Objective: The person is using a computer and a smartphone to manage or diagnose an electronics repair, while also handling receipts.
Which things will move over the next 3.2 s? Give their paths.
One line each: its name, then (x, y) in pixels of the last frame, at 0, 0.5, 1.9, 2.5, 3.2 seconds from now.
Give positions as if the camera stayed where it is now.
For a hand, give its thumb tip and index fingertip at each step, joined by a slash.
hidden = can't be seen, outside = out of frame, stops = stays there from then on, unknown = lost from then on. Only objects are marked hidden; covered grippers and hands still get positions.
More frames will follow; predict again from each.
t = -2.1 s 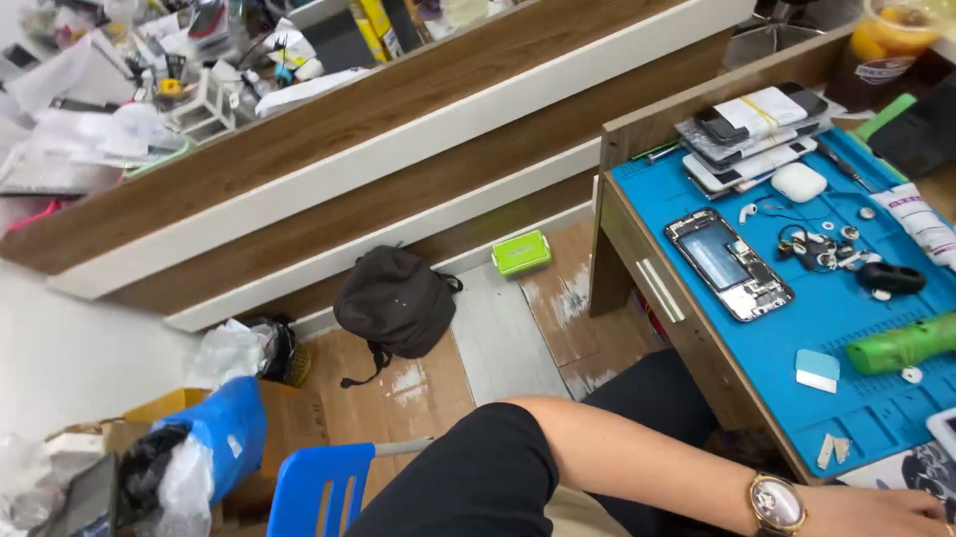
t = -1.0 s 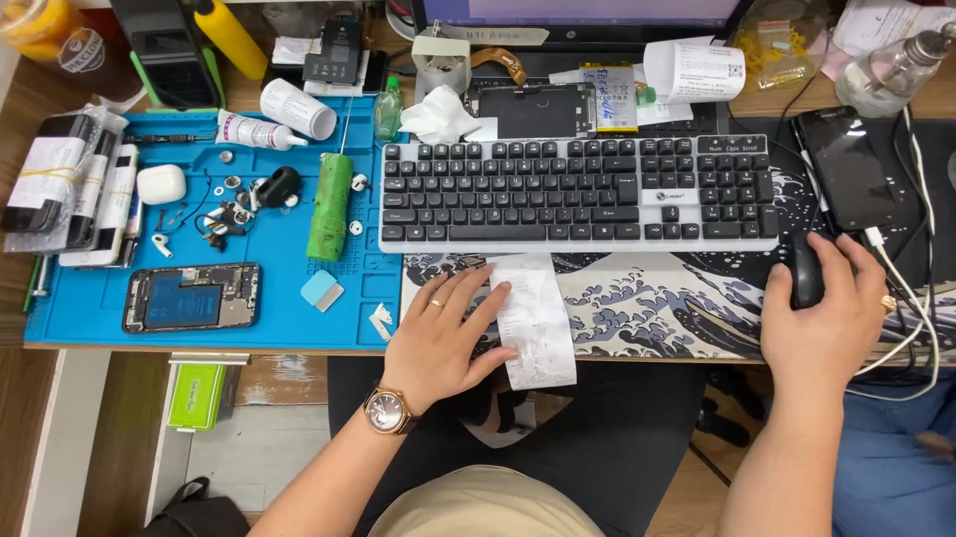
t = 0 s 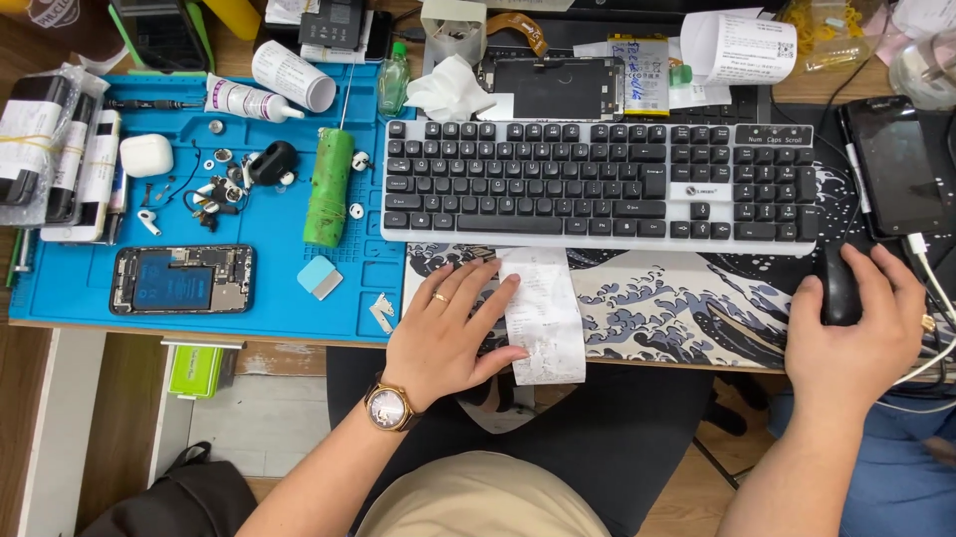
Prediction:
left hand: (530, 352)/(514, 280) (528, 353)/(512, 280) (480, 222)/(464, 189) stops
right hand: (821, 281)/(848, 248) (812, 272)/(847, 240) (528, 249)/(539, 200) (528, 201)/(551, 144) (521, 257)/(528, 226)

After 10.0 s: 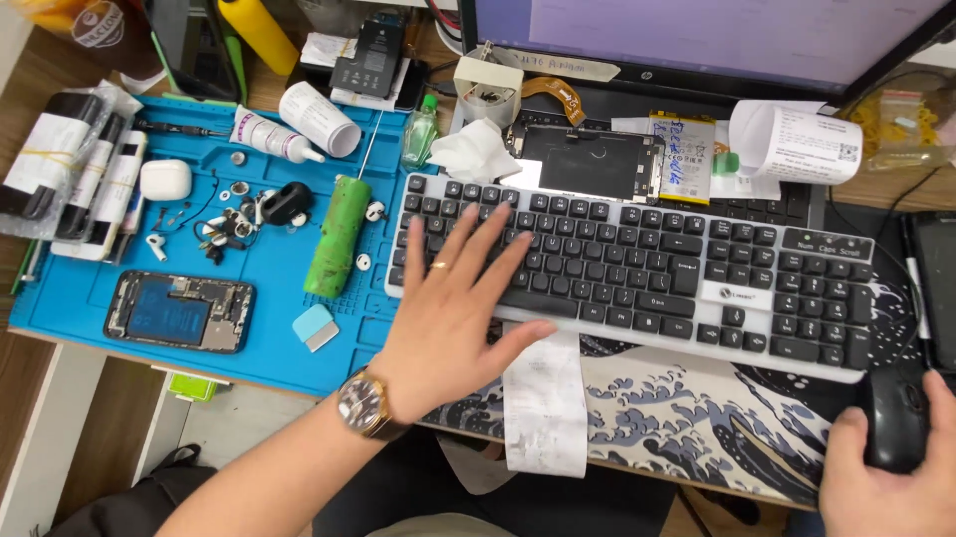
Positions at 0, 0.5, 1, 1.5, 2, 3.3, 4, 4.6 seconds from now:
black computer mouse: (896, 419) (895, 412) (895, 417) (894, 420) (893, 413) (897, 428) (893, 424) (877, 430)
left hand: (552, 327)/(529, 236) (575, 302)/(552, 211) (567, 301)/(546, 219) (565, 302)/(545, 223) stops
right hand: (858, 414)/(935, 374) (866, 403)/(911, 375) (867, 409)/(908, 379) (863, 414)/(903, 383) (866, 407)/(918, 379) (860, 428)/(933, 407) (865, 415)/(914, 389) (853, 424)/(882, 391)

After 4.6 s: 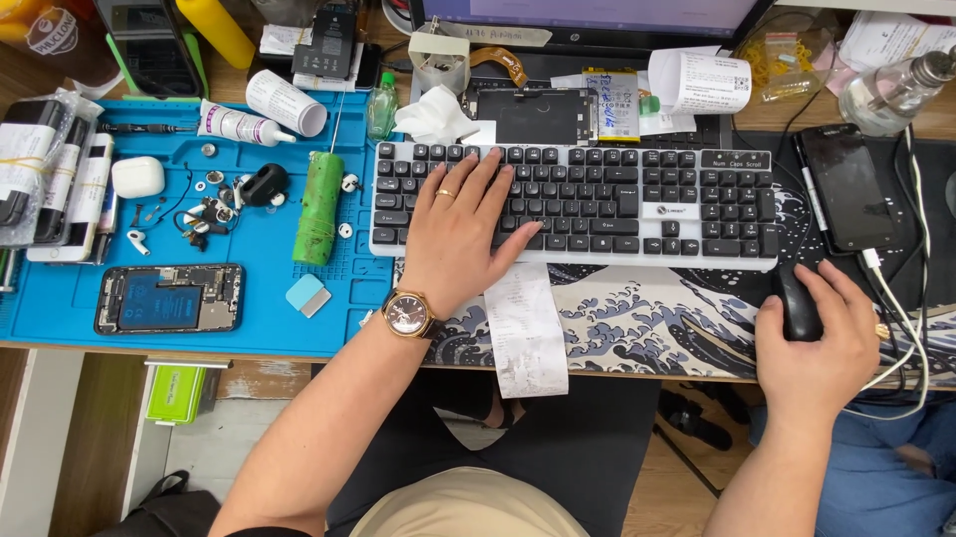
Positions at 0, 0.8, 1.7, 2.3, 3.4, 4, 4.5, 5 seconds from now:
left hand: (536, 225)/(512, 168) (538, 217)/(517, 169) (535, 223)/(517, 171) (516, 209)/(515, 173) (515, 209)/(517, 173) (524, 208)/(528, 174) (525, 208)/(524, 174) (516, 207)/(515, 169)
right hand: (782, 301)/(799, 269) (790, 288)/(816, 259) (786, 292)/(811, 261) (784, 293)/(807, 260) (785, 296)/(805, 267) (797, 290)/(828, 265) (793, 296)/(817, 265) (785, 298)/(805, 266)

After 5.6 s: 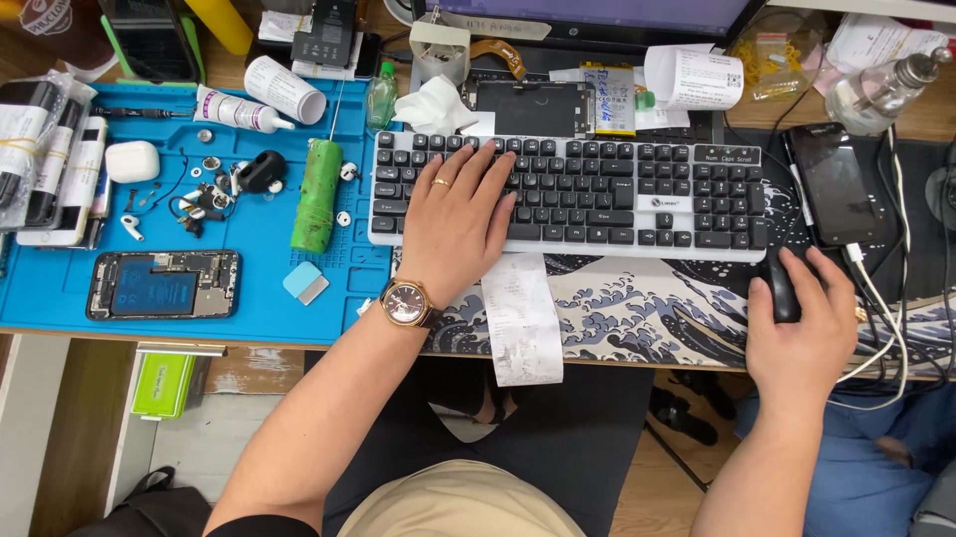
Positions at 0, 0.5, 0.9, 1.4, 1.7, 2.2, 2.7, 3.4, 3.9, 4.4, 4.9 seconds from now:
smartphone in black case: (149, 34) (149, 34) (149, 34) (149, 34) (135, 22) (108, 1) (388, 113) (551, 189) (575, 226) (574, 219) (571, 216)
left hand: (510, 195)/(512, 156) (510, 196)/(512, 159) (510, 193)/(515, 159) (465, 164)/(463, 129) unknown
right hand: (763, 281)/(787, 253) (760, 279)/(785, 251) (769, 285)/(792, 255) (775, 284)/(796, 257) (779, 279)/(793, 310) (767, 286)/(825, 245) (767, 290)/(839, 250) (562, 328)/(559, 290) (546, 352)/(558, 292) (580, 303)/(601, 252) (578, 277)/(626, 221)

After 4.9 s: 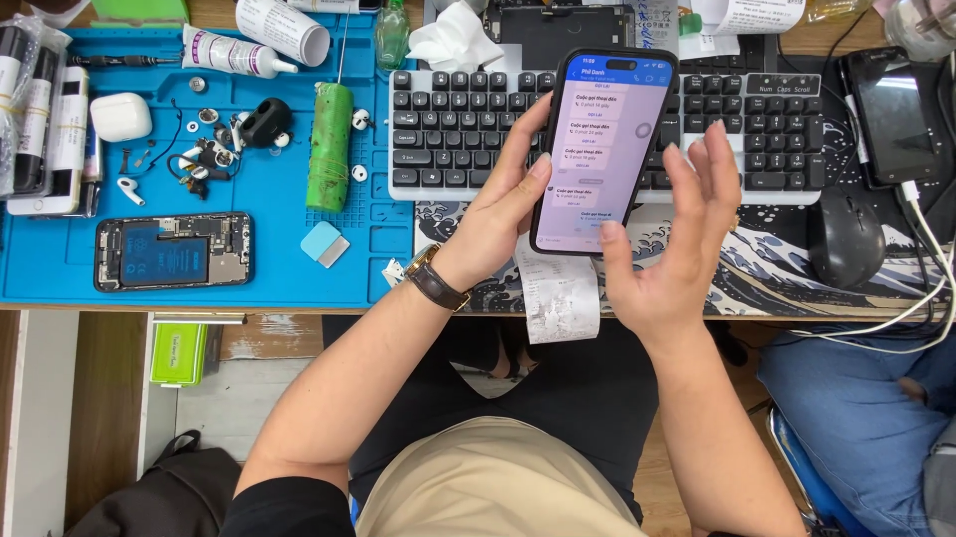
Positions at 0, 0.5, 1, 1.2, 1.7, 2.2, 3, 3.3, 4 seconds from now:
smartphone in black case: (602, 152) (603, 153) (598, 148) (598, 145) (596, 145) (595, 151) (595, 148) (596, 146) (585, 137)
left hand: (546, 161)/(550, 98) (546, 161)/(553, 97) (541, 158)/(547, 92) (539, 158)/(543, 95) (539, 156)/(545, 92) (540, 160)/(547, 95) (540, 160)/(545, 95) (539, 158)/(542, 94) (531, 153)/(531, 89)
right hand: (613, 219)/(670, 152) (618, 212)/(629, 162) (583, 236)/(609, 168) (616, 224)/(635, 162) (649, 208)/(637, 153) (632, 213)/(607, 171) (623, 235)/(595, 205) (624, 225)/(614, 169) (649, 222)/(618, 186)

